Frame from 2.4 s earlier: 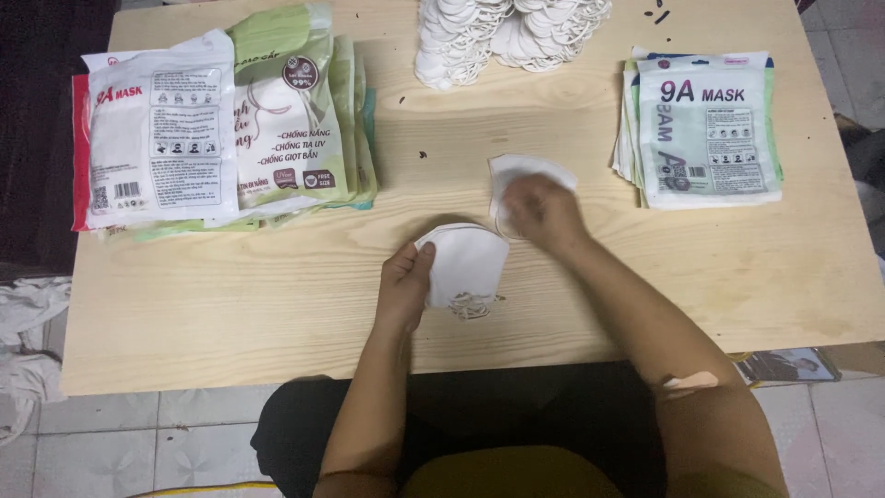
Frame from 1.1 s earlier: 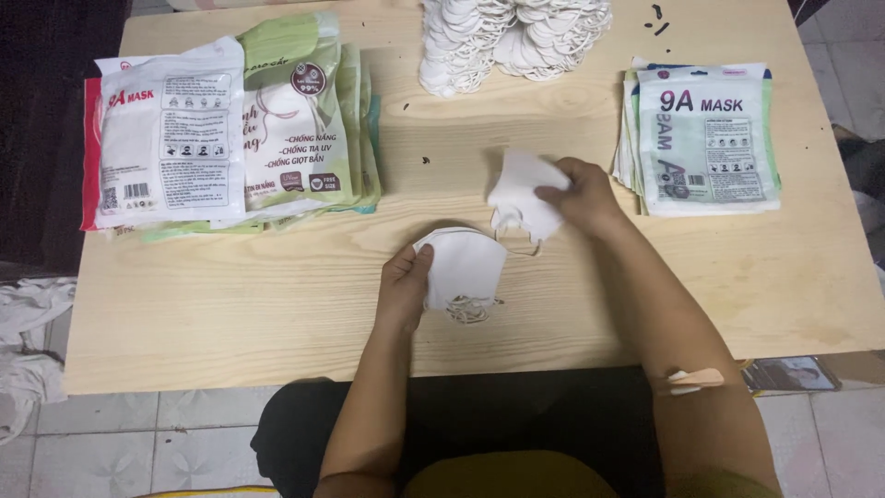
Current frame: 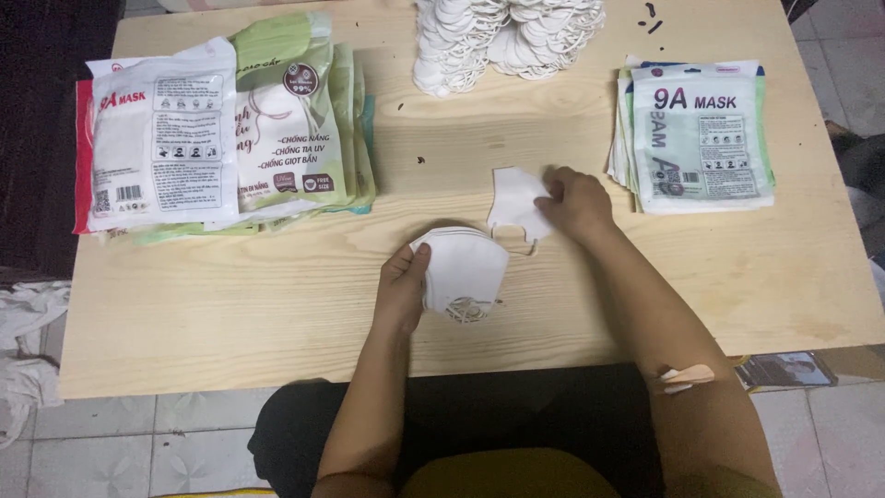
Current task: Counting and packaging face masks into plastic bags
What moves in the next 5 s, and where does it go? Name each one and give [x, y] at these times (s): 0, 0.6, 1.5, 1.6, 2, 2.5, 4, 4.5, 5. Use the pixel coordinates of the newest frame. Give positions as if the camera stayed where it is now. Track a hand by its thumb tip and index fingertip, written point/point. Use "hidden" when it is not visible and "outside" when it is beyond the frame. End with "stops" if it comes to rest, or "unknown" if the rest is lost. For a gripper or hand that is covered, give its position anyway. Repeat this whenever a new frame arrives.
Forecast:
stack of white face masks: [462, 270] [457, 279] [461, 272] [469, 238] [456, 254] [472, 261] [455, 260] [446, 299] [446, 299]
single white face mask: [520, 202] [465, 254] hidden hidden hidden hidden hidden hidden hidden
left hand: [426, 244]/[436, 238] [416, 240]/[428, 231] [426, 240]/[417, 218] [425, 225]/[446, 206] [405, 233]/[448, 220] [425, 255]/[458, 235] [416, 246]/[409, 218] [407, 248]/[440, 269] [414, 244]/[460, 245]
right hand: [540, 200]/[548, 181] [484, 240]/[483, 219] [489, 276]/[477, 239] [485, 259]/[486, 234] [489, 260]/[490, 256] [486, 270]/[491, 265] [475, 265]/[474, 239] [458, 308]/[447, 288] [467, 285]/[450, 249]

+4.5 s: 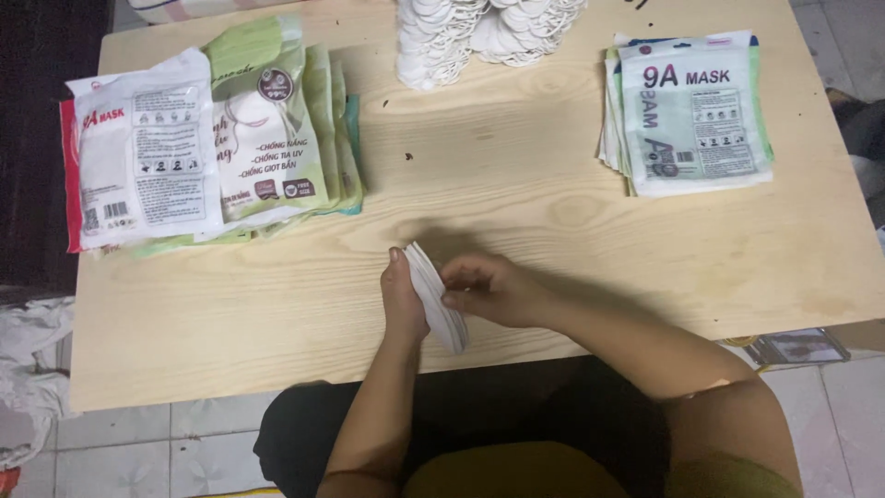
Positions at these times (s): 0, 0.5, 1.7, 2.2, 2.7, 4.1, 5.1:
stack of white face masks: [436, 296] [434, 297] [437, 298] [437, 298] [438, 298] [443, 225] [376, 232]
left hand: [394, 248]/[429, 267] [398, 244]/[446, 242] [399, 252]/[432, 258] [400, 247]/[431, 262] [399, 247]/[431, 262] [451, 240]/[449, 237] [388, 262]/[355, 235]
right hand: [447, 305]/[435, 285] [453, 282]/[435, 247] [450, 292]/[430, 274] [459, 286]/[433, 264] [453, 293]/[434, 265] [476, 233]/[476, 209] [692, 186]/[677, 174]

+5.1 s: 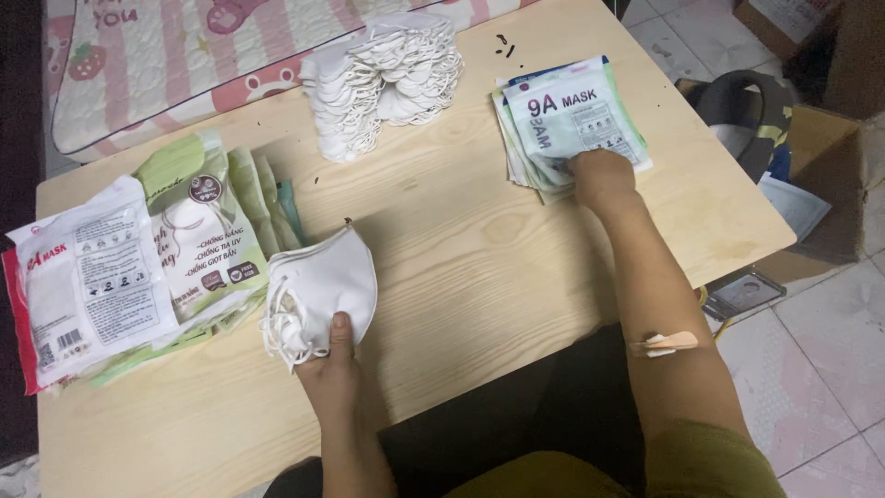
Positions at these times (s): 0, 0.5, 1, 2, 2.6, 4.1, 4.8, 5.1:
stack of white face masks: [322, 293] [311, 298] [438, 284] [466, 287] [471, 222] [432, 281] [381, 317] hidden
white 9A MASK plastic bag with purple lettering: [573, 122] [432, 234] [400, 249] [388, 312] [387, 310] [350, 327] [373, 338] [377, 328]
left hand: [338, 317]/[305, 302] [328, 317]/[313, 304] [424, 308]/[404, 306] [423, 314]/[405, 286] [420, 365]/[421, 326] [390, 310]/[350, 282] [421, 313]/[398, 277] [419, 315]/[396, 277]
right hand: [588, 183]/[576, 177] [427, 282]/[406, 257] [441, 288]/[418, 262] [473, 288]/[450, 271] [475, 227]/[469, 209] [433, 289]/[417, 265] [412, 317]/[394, 313] [435, 307]/[429, 304]

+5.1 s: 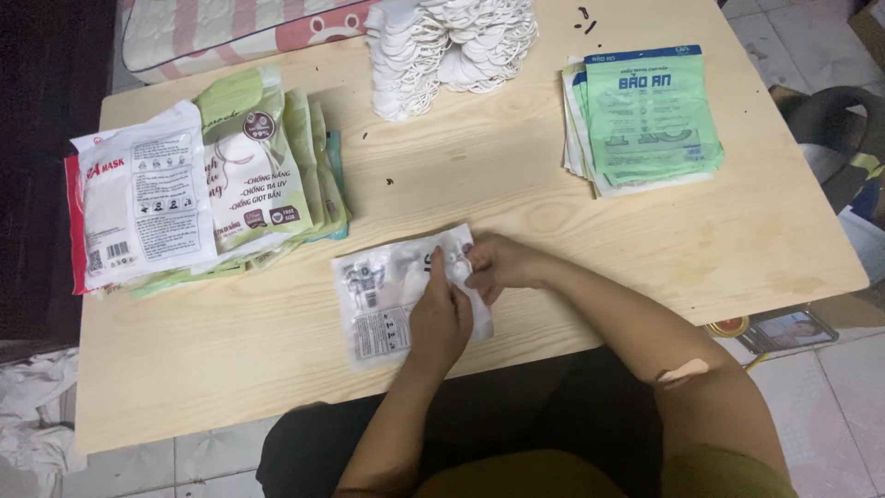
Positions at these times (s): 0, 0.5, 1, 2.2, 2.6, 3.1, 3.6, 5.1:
white 9A MASK plastic bag with purple lettering: [409, 296] [432, 301] [423, 288] [430, 286] [425, 283] [417, 286] [433, 292] [183, 165]
left hand: [453, 290]/[436, 248] [482, 290]/[467, 249] [516, 348]/[482, 282] [493, 343]/[466, 260] [476, 326]/[473, 302] [474, 319]/[470, 304] [319, 343]/[331, 341] [238, 376]/[189, 378]
right hand: [469, 286]/[462, 281] [451, 301]/[444, 288] [470, 277]/[457, 268] [501, 334]/[486, 321] [523, 307]/[498, 294] [533, 272]/[519, 264] [474, 336]/[462, 306] [510, 461]/[493, 467]

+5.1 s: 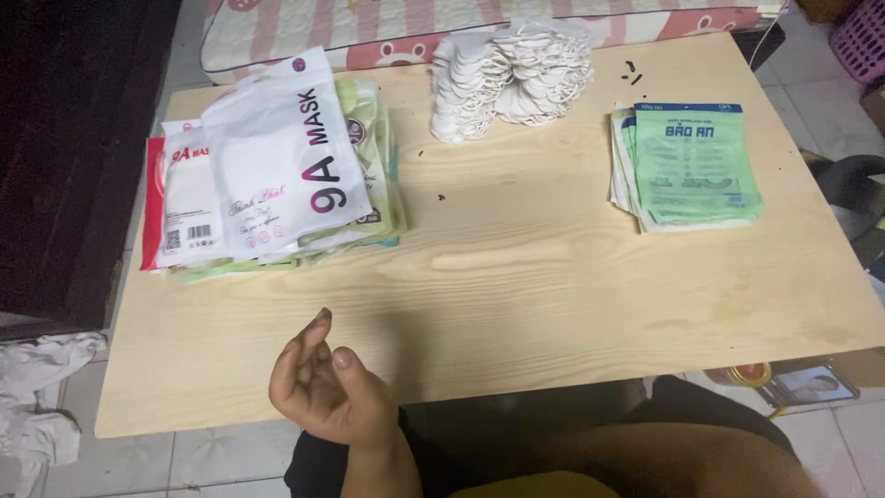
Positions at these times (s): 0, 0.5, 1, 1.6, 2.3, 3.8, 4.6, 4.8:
loose bunch of white face masks: [546, 69] [546, 69] [546, 69] [536, 60] [551, 35] [558, 195] [574, 169] [575, 173]
left hand: [338, 353]/[297, 348] [344, 318]/[310, 309] [381, 306]/[349, 291] [456, 271]/[446, 253] [454, 270]/[446, 255] [471, 274]/[466, 262] [490, 284]/[490, 272] [484, 286]/[483, 274]

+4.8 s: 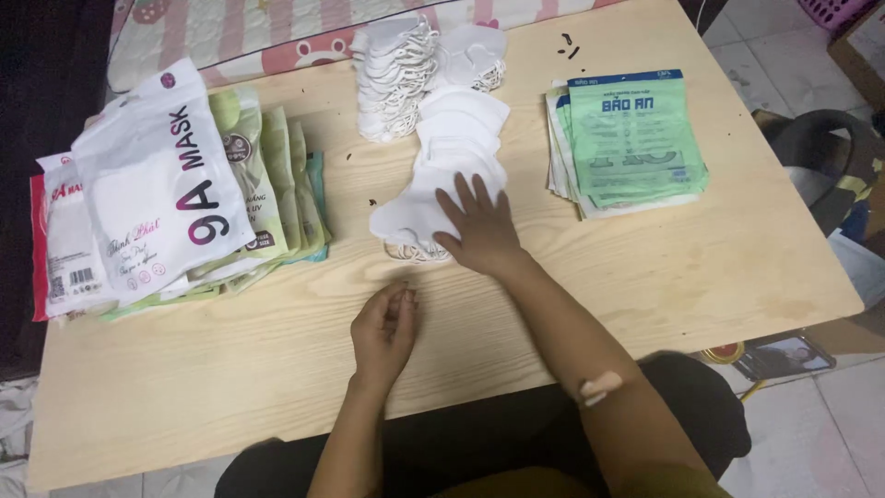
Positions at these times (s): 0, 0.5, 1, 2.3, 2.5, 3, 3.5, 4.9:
loose bunch of white face masks: [444, 177] [420, 158] stops
single white face mask: hidden [419, 215] [418, 211] [423, 261] [424, 262] [407, 254] hidden hidden
single white face mask: hidden hidden hidden [420, 204] [426, 202] [478, 226] [424, 268] [418, 264]
single white face mask: hidden hidden hidden hidden hidden hidden [419, 197] [487, 182]
left hand: [406, 296]/[406, 283] [401, 247]/[404, 236] [389, 240]/[393, 232] [392, 247]/[405, 242] [393, 246]/[404, 240] [377, 243]/[384, 236] [386, 240]/[395, 234] [380, 243]/[389, 241]
right hand: [432, 233]/[437, 193] [450, 207]/[461, 171] [453, 205]/[454, 174] [455, 199]/[458, 187] [449, 208]/[459, 173] [493, 177]/[494, 166] [432, 226]/[430, 217] [513, 174]/[524, 153]

